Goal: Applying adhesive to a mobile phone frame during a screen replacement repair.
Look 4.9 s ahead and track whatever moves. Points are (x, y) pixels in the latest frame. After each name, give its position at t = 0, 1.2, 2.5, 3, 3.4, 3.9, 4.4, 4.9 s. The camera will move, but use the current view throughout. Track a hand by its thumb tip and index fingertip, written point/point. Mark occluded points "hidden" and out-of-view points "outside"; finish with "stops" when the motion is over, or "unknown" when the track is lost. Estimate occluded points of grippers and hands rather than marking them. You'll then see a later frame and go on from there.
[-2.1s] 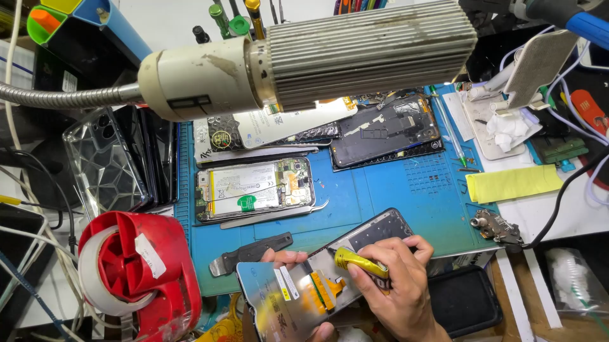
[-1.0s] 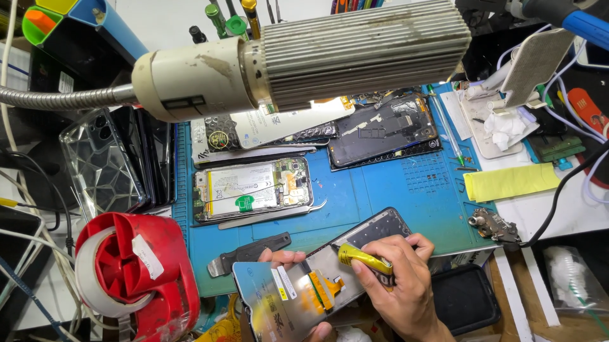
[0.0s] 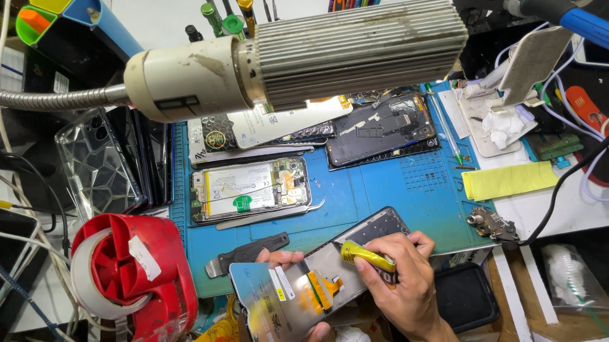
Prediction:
yellow adhesive tube: (369, 258) (371, 257) (370, 257) (372, 256) (370, 258) (373, 256) (377, 254) (380, 252)
right hand: (358, 262)/(367, 250) (359, 260)/(370, 249) (358, 260)/(368, 249) (360, 259)/(371, 247) (358, 262)/(369, 250) (361, 259)/(371, 248) (365, 256)/(376, 245) (367, 254)/(379, 243)

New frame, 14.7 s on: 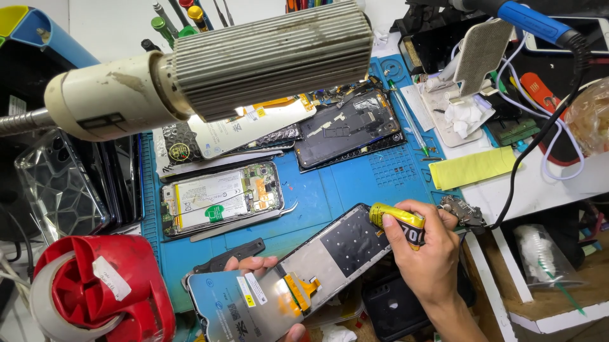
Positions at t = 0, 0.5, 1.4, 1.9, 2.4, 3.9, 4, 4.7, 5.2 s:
yellow adhesive tube: (397, 220) (398, 219) (403, 217) (404, 218) (429, 210) (434, 188) (432, 188) (417, 197) (408, 201)
right hand: (388, 221)/(398, 209) (389, 218)/(401, 209) (393, 215)/(406, 206) (395, 214)/(408, 207) (421, 203)/(431, 197) (431, 188)/(427, 178) (429, 186)/(425, 176) (411, 197)/(405, 186) (404, 199)/(398, 191)

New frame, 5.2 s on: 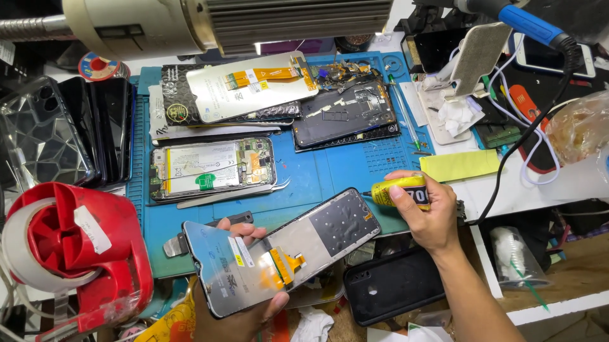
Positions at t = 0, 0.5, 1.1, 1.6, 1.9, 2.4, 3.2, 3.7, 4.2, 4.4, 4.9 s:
left hand: (284, 289)/(248, 232) (285, 288)/(239, 228) (284, 287)/(239, 227) (284, 288)/(229, 223) (284, 287)/(237, 228) (282, 288)/(228, 226) stops

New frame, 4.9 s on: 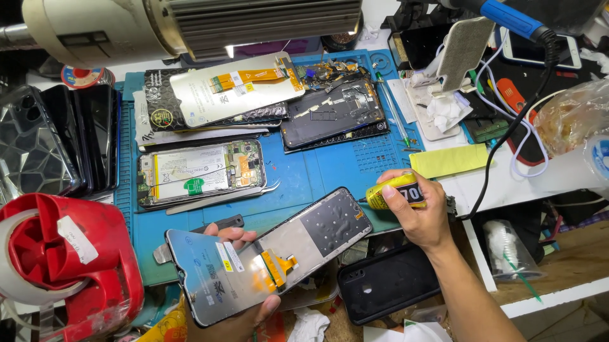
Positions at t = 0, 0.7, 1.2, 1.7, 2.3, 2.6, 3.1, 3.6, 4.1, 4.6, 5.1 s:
yellow adhesive tube: (394, 192) (420, 172) (454, 190) (414, 240) (375, 288) (350, 297) (333, 306) (329, 305) (333, 303) (337, 302) (339, 301)
left hand: (271, 290)/(217, 228) (275, 291)/(226, 232) (275, 291)/(220, 228) (268, 290)/(210, 230) (273, 296)/(227, 229) (266, 295)/(225, 230) (267, 299)/(219, 229) (268, 299)/(220, 230) (269, 302)/(220, 231) (267, 302)/(232, 233) (268, 303)/(222, 230)
right hand: (388, 189)/(382, 186) (417, 169)/(411, 159) (451, 193)/(457, 178) outside (373, 287)/(367, 270) (345, 289)/(342, 281) (326, 303)/(326, 291) (322, 301)/(322, 290) (326, 299)/(326, 288) (330, 297)/(329, 287) (332, 296)/(331, 286)

